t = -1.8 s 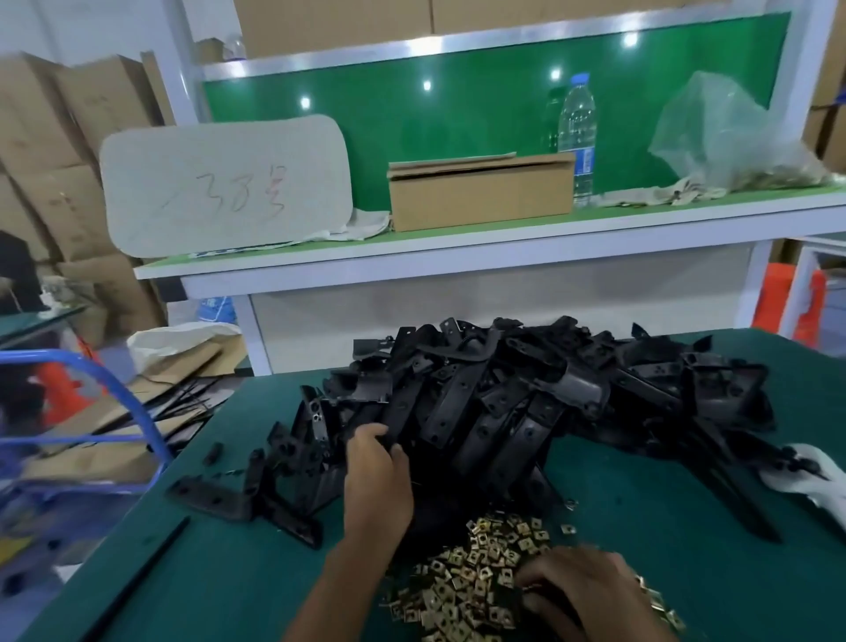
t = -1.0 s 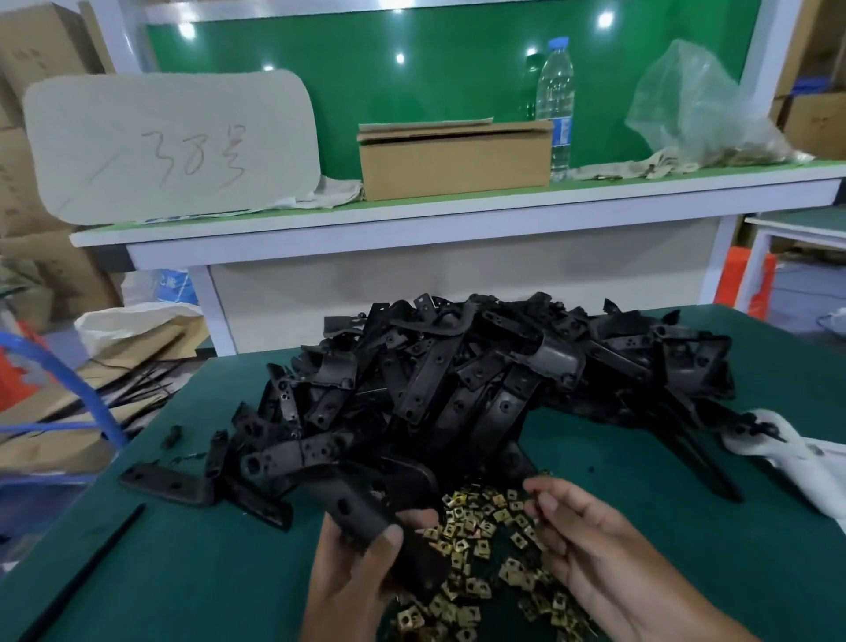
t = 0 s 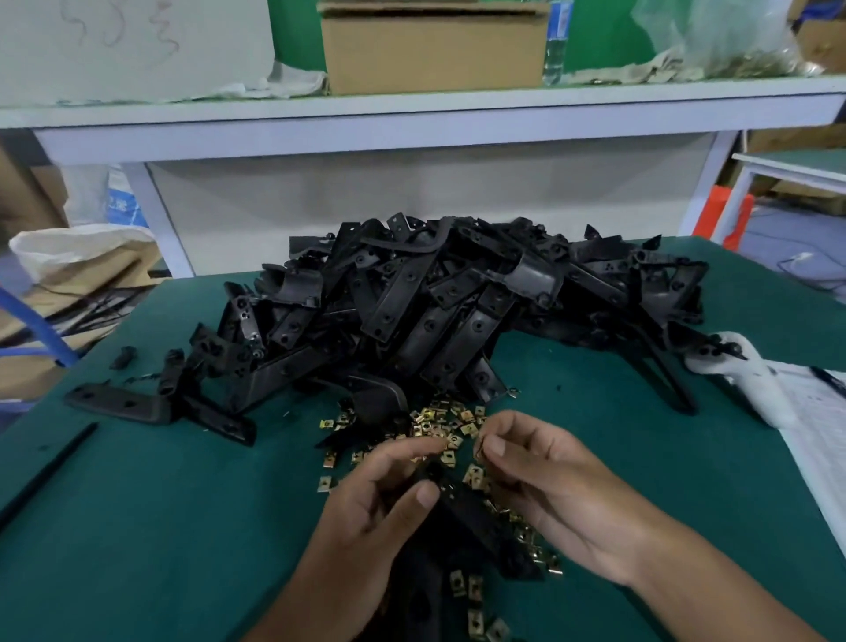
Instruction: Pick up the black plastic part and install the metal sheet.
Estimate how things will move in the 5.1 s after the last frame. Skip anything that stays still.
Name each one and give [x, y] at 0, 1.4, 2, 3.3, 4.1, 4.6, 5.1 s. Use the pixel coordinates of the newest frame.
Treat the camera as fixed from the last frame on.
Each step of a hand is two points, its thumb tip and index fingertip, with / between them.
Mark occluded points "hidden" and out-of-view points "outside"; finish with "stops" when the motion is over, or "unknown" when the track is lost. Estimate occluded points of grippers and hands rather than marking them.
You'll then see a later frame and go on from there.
black plastic bracket: [434, 536] [445, 557] [438, 567] [404, 553] [407, 574] [413, 574] [470, 560]
brass metal clip: [478, 443] [460, 470] [465, 481] [418, 457] [416, 455] [402, 454] [421, 456]
brass metal clip: hidden hidden hidden [470, 453] [463, 476] [449, 468] [471, 455]
left hand: [437, 488]/[437, 440] [445, 489]/[455, 461] [445, 492]/[446, 464] [446, 502]/[430, 450] [450, 499]/[412, 445] [440, 483]/[394, 447] [430, 472]/[423, 432]
right hand: [475, 446]/[482, 443] [466, 472]/[467, 480] [475, 434]/[457, 468] [477, 455]/[463, 432] [479, 449]/[456, 460] [452, 514]/[447, 460] [465, 474]/[464, 442]

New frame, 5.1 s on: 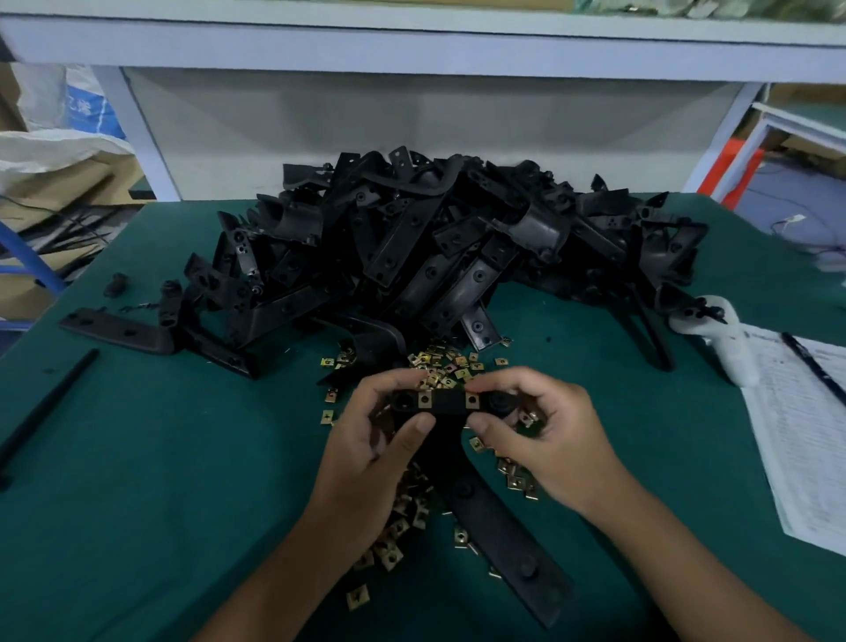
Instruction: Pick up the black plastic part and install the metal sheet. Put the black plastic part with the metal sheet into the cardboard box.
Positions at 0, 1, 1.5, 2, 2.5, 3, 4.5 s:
black plastic bracket: [465, 487] outside hidden hidden hidden hidden hidden
black plastic bracket: [373, 345] [373, 345] [373, 345] [373, 345] [330, 328] [338, 338] [439, 487]
brass metal clip: [426, 398] outside hidden hidden hidden hidden hidden
brass metal clip: [472, 400] outside hidden hidden hidden hidden hidden
left hand: [433, 413]/[428, 377] outside [777, 535]/[758, 492] [382, 346]/[361, 324] [333, 341]/[300, 315] [318, 343]/[305, 355] [478, 439]/[492, 431]
right hand: [465, 415]/[465, 388] outside outside [473, 420]/[467, 390] [491, 390]/[478, 379] [482, 400]/[488, 392] [498, 365]/[480, 357]

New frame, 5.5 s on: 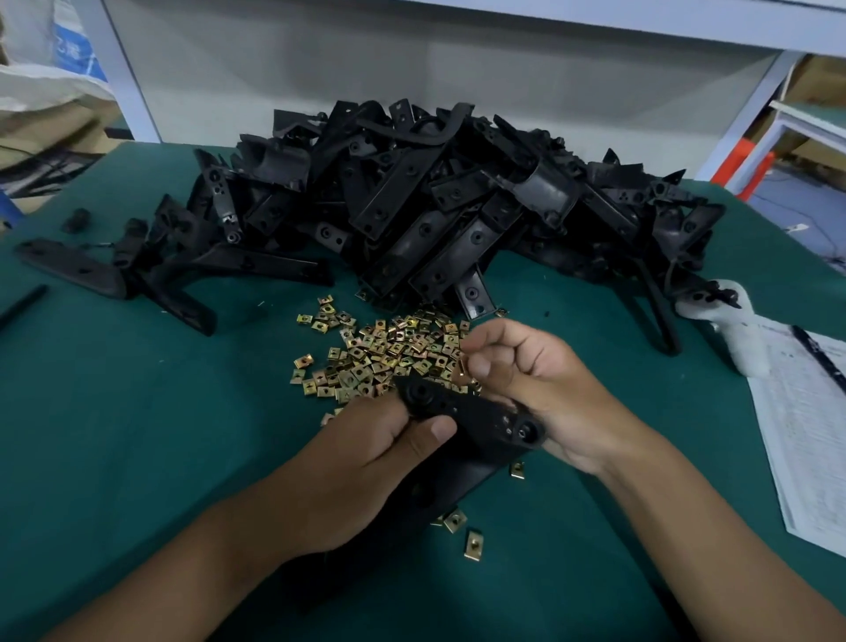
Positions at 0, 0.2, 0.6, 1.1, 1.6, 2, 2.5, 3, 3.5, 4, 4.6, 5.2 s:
black plastic bracket: [430, 479] [429, 490] [426, 490] [426, 491] [418, 468] [408, 447] [405, 463] [406, 472] [401, 469] [401, 451] outside hidden
brass metal clip: [465, 363] [460, 384] [457, 386] [458, 397] [442, 374] [418, 358] [402, 382] [410, 391] [402, 380] [406, 357] outside hidden
brass metal clip: hidden hidden hidden hidden [508, 362] [487, 341] [475, 345] [462, 372] [452, 370] [458, 362] outside hidden
left hand: [456, 414]/[471, 423] [457, 425]/[477, 422] [459, 420]/[465, 438] [452, 422]/[468, 428] [454, 401]/[461, 355] [433, 378]/[433, 354] [447, 418]/[438, 381] [448, 419]/[444, 396] [446, 410]/[432, 390] [428, 392]/[412, 343] outside outside
right hand: [475, 361]/[458, 351] [470, 375]/[463, 370] [466, 378]/[454, 374] [461, 374]/[449, 374] [501, 381]/[485, 325] [491, 359]/[475, 316] [479, 357]/[465, 335] [462, 373]/[459, 363] [473, 352]/[442, 352] [455, 398]/[451, 351] outside outside

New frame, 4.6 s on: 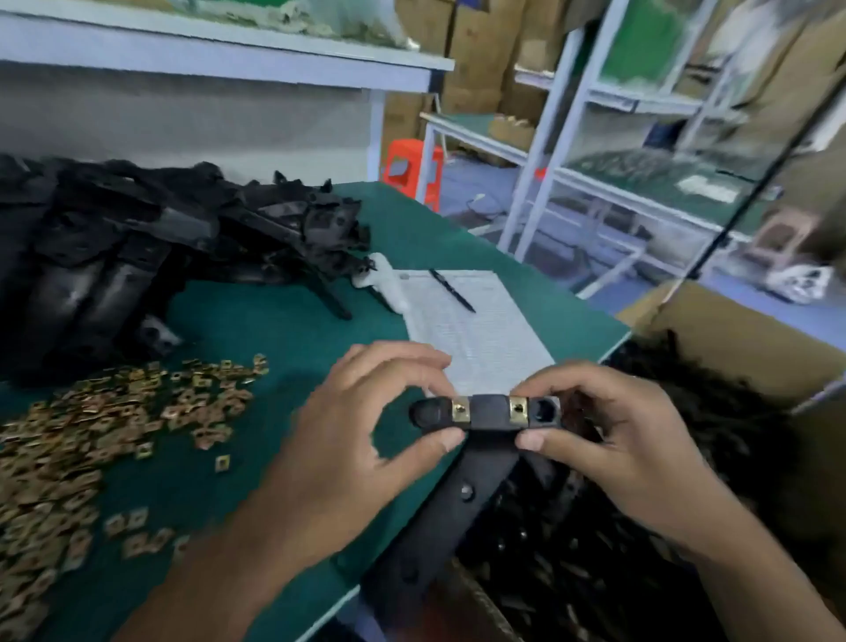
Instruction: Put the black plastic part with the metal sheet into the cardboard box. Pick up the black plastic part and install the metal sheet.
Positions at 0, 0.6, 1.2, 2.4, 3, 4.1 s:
black plastic bracket: [24, 247] [24, 247] [24, 247] outside outside [80, 496]
brass metal clip: hidden hidden hidden hidden [146, 336] [89, 397]
left hand: [459, 431]/[457, 397] [485, 419]/[479, 394] outside outside [19, 438]/outside [60, 437]/[57, 416]
right hand: [517, 427]/[515, 387] [681, 438]/[668, 426] [121, 433]/[114, 388] [148, 358]/[138, 356] [154, 339]/[129, 329] [80, 383]/[102, 391]

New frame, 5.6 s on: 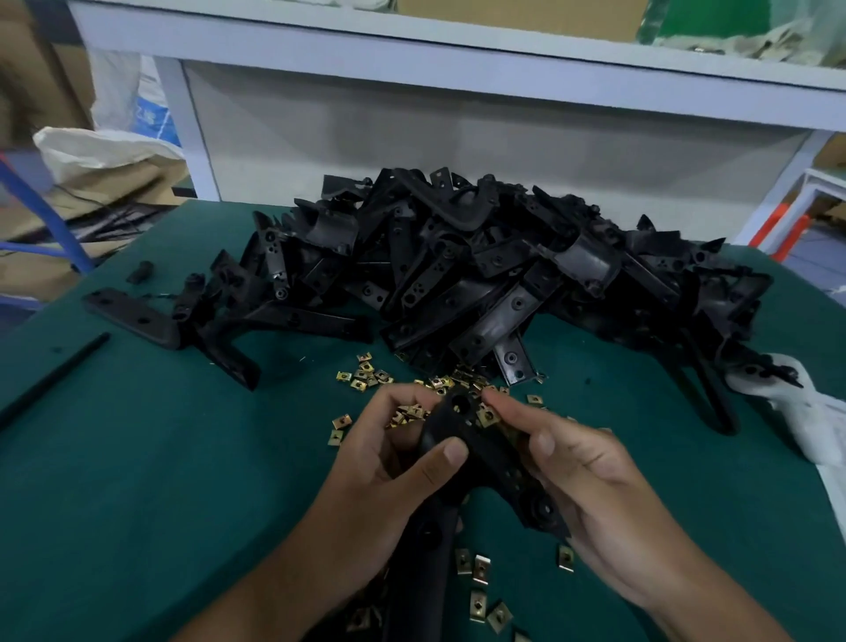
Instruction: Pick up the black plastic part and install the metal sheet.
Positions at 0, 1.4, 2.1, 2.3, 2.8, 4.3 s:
black plastic bracket: [436, 503] [412, 490] [418, 509] [418, 509] [418, 513] [417, 500]
brass metal clip: [486, 416] [444, 396] [444, 407] [441, 405] [447, 407] [429, 389]
brass metal clip: hidden [520, 411] [518, 411] [511, 413] [499, 436] [475, 423]
left hand: [464, 449]/[447, 413] [451, 422]/[467, 428] [486, 497]/[475, 456] [487, 496]/[474, 451] [488, 478]/[473, 439] [462, 432]/[463, 413]
right hand: [537, 436]/[485, 396] [515, 421]/[498, 411] [511, 427]/[499, 424] [511, 421]/[481, 410] [508, 450]/[486, 429] [482, 469]/[478, 411]

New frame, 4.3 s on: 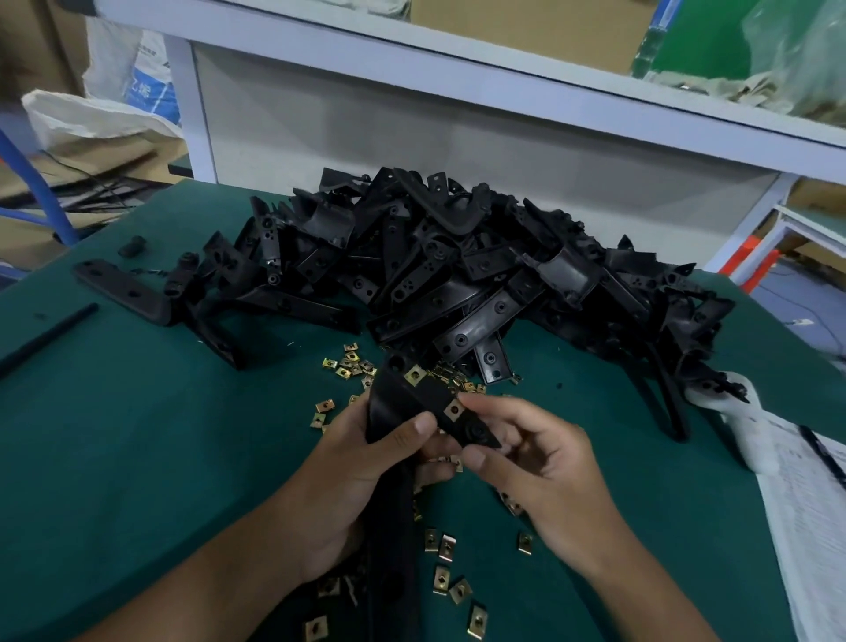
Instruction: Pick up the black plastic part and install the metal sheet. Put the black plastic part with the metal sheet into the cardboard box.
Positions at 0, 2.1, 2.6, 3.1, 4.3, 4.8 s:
black plastic bracket: [267, 299] [267, 299] [267, 299] [255, 236] [374, 404] [366, 402]
left hand: [441, 417]/[443, 401] [354, 365]/[358, 361] [315, 335]/[306, 309] [276, 278]/[247, 263] [424, 450]/[411, 380] [412, 439]/[405, 370]
right hand: [456, 452]/[457, 399] [558, 531]/[538, 503] [438, 449]/[448, 441] [464, 420]/[463, 424] [476, 427]/[461, 408] [473, 417]/[477, 426]

